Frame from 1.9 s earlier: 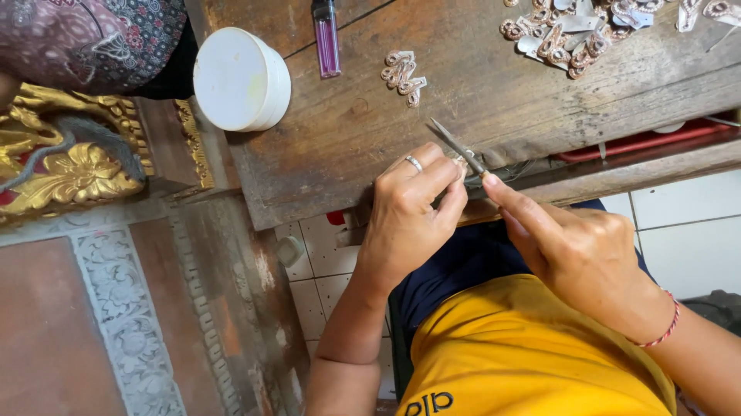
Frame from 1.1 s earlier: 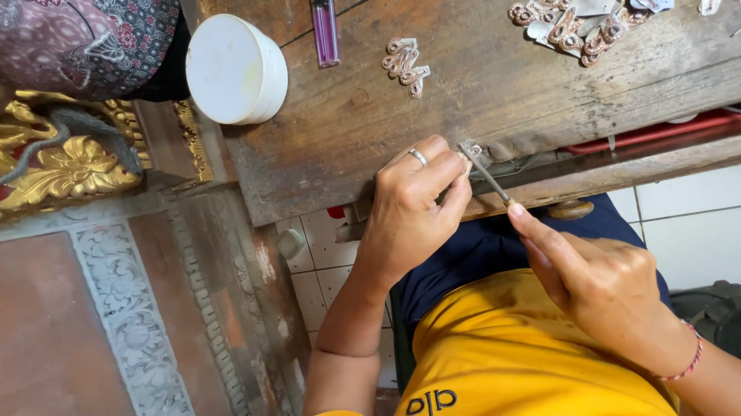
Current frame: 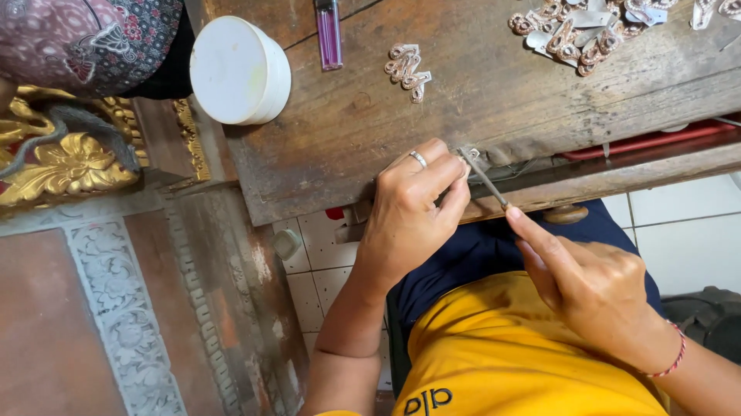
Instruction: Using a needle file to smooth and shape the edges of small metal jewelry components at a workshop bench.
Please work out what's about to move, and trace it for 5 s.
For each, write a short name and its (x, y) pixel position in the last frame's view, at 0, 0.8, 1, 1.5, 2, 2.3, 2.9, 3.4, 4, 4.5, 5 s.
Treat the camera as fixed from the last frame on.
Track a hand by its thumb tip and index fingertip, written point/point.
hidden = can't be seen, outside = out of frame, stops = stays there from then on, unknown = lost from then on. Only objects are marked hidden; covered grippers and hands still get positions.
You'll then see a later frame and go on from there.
needle file with wooden handle: (496, 194) (483, 164) (502, 198) (523, 134) (616, 136) (615, 140) (631, 143) (554, 164) (500, 179) (503, 179) (522, 173)
small metal jewelry component: (464, 163) (463, 160) (464, 161) (471, 163) (424, 95) stops
small metal jewelry component: hidden hidden hidden hidden hidden hidden (528, 78) (456, 140) (452, 162) (459, 163) (466, 161)
left hand: (451, 166)/(445, 194) (453, 168)/(447, 193) (452, 167)/(447, 194) (465, 170)/(453, 200) (420, 96)/(423, 55) (525, 30)/(530, 8) (518, 75)/(514, 76) (445, 150)/(456, 128) (454, 169)/(450, 162) (455, 169)/(457, 172) (451, 167)/(456, 183)
right hand: (526, 242)/(514, 212) (522, 220)/(504, 188) (535, 251)/(516, 218) (550, 207)/(545, 160) (630, 209)/(638, 162) (628, 211)/(639, 164) (640, 222)/(656, 171) (578, 227)/(574, 187) (536, 227)/(517, 198) (538, 231)/(519, 200) (549, 226)/(538, 193)

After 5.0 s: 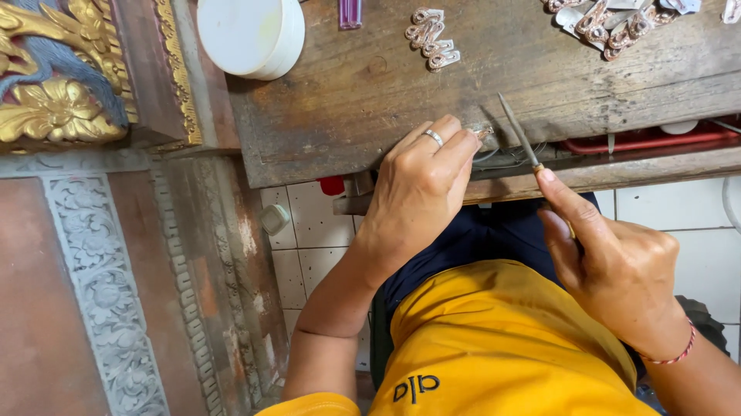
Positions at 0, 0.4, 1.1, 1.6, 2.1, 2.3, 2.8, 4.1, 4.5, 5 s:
needle file with wooden handle: (531, 156) (515, 166) (508, 165) (488, 145) (493, 151) (509, 172) (511, 165) (496, 150) (505, 145) (486, 131)
left hand: (465, 138)/(469, 155) (466, 139)/(462, 161) (463, 137)/(466, 158) (457, 144)/(458, 162) (460, 144)/(460, 160) (458, 147)/(462, 162) (458, 148)/(460, 160) (469, 141)/(463, 139) (461, 140)/(456, 155) (462, 140)/(453, 152)
right hand: (551, 212)/(545, 177) (541, 220)/(531, 187) (537, 214)/(526, 185) (519, 196)/(501, 167) (523, 200)/(506, 171) (537, 216)/(520, 189) (541, 219)/(529, 186) (531, 205)/(512, 168) (539, 206)/(523, 167) (519, 193)/(500, 154)

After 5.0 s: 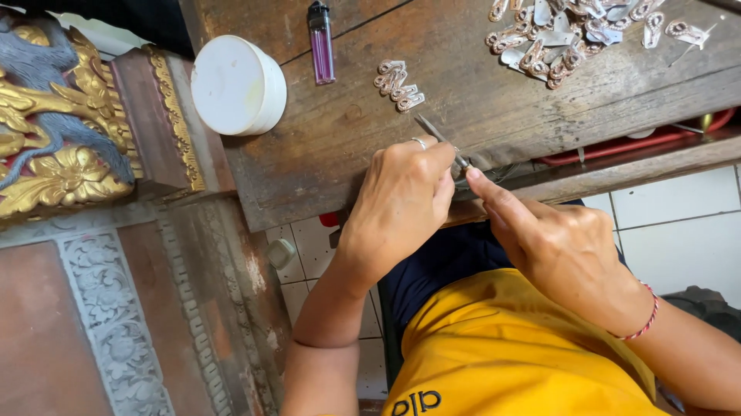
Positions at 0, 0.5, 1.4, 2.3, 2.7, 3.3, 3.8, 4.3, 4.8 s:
needle file with wooden handle: (459, 159) (460, 168) (466, 167) (488, 193) (484, 193) (458, 173) (462, 172) (462, 170) (478, 193)
small metal jewelry component: (455, 155) (455, 154) (455, 147) (453, 162) (453, 169) stops
left hand: (437, 171)/(430, 183) (435, 168)/(426, 185) (438, 166)/(429, 182) (448, 173)/(450, 184) (452, 173)/(455, 180) (444, 176)/(441, 200) (443, 179)/(441, 198) stops
right hand: (498, 211)/(474, 179) (500, 217)/(474, 185) (506, 228)/(481, 189) (525, 242)/(503, 210) (518, 238)/(498, 210) (500, 214)/(475, 191) (501, 216)/(476, 191) (502, 217)/(482, 187) (512, 233)/(491, 204)

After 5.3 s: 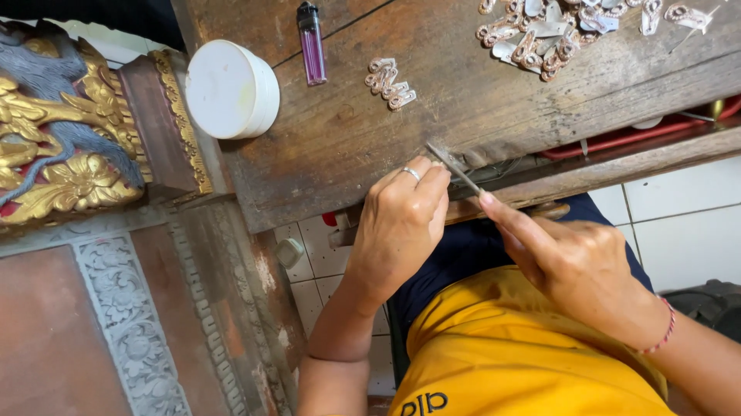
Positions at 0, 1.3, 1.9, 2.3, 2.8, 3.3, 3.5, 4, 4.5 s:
needle file with wooden handle: (472, 186) (457, 157) (464, 158) (470, 187) (477, 195) (479, 198) (456, 162) (460, 178) (462, 173)
right hand: (509, 227)/(486, 195) (498, 211)/(474, 176) (503, 213)/(481, 177) (513, 239)/(484, 202) (523, 251)/(489, 212) (529, 261)/(493, 218) (503, 223)/(472, 182) (503, 229)/(477, 194) (510, 235)/(478, 195)

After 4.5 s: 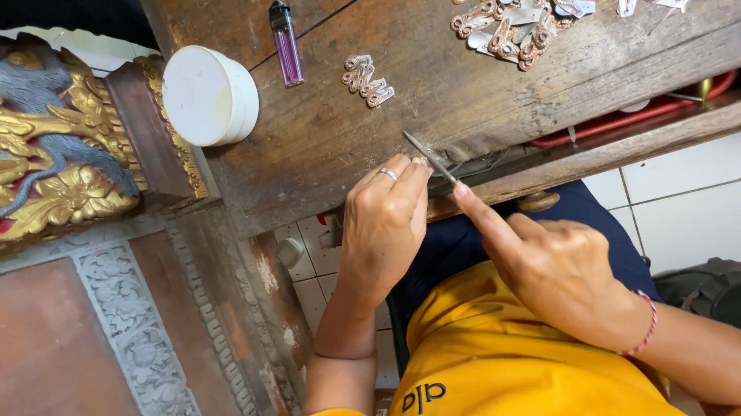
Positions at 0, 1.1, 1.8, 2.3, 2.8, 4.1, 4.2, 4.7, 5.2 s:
needle file with wooden handle: (447, 174) (453, 160) (486, 73) outside outside (482, 164) (458, 162) (469, 171) (462, 164)
small metal jewelry component: (420, 161) (426, 159) (415, 161) hidden hidden (373, 115) stops
left hand: (422, 170)/(419, 192) (408, 182)/(418, 192) (413, 169)/(408, 180) (400, 29)/outside outside (407, 179)/(401, 169) stops
right hand: (498, 235)/(464, 196) (487, 209)/(470, 180) (515, 141)/(507, 90) outside outside (500, 213)/(496, 180) (494, 206)/(481, 176) (498, 211)/(481, 189) (498, 203)/(478, 183)

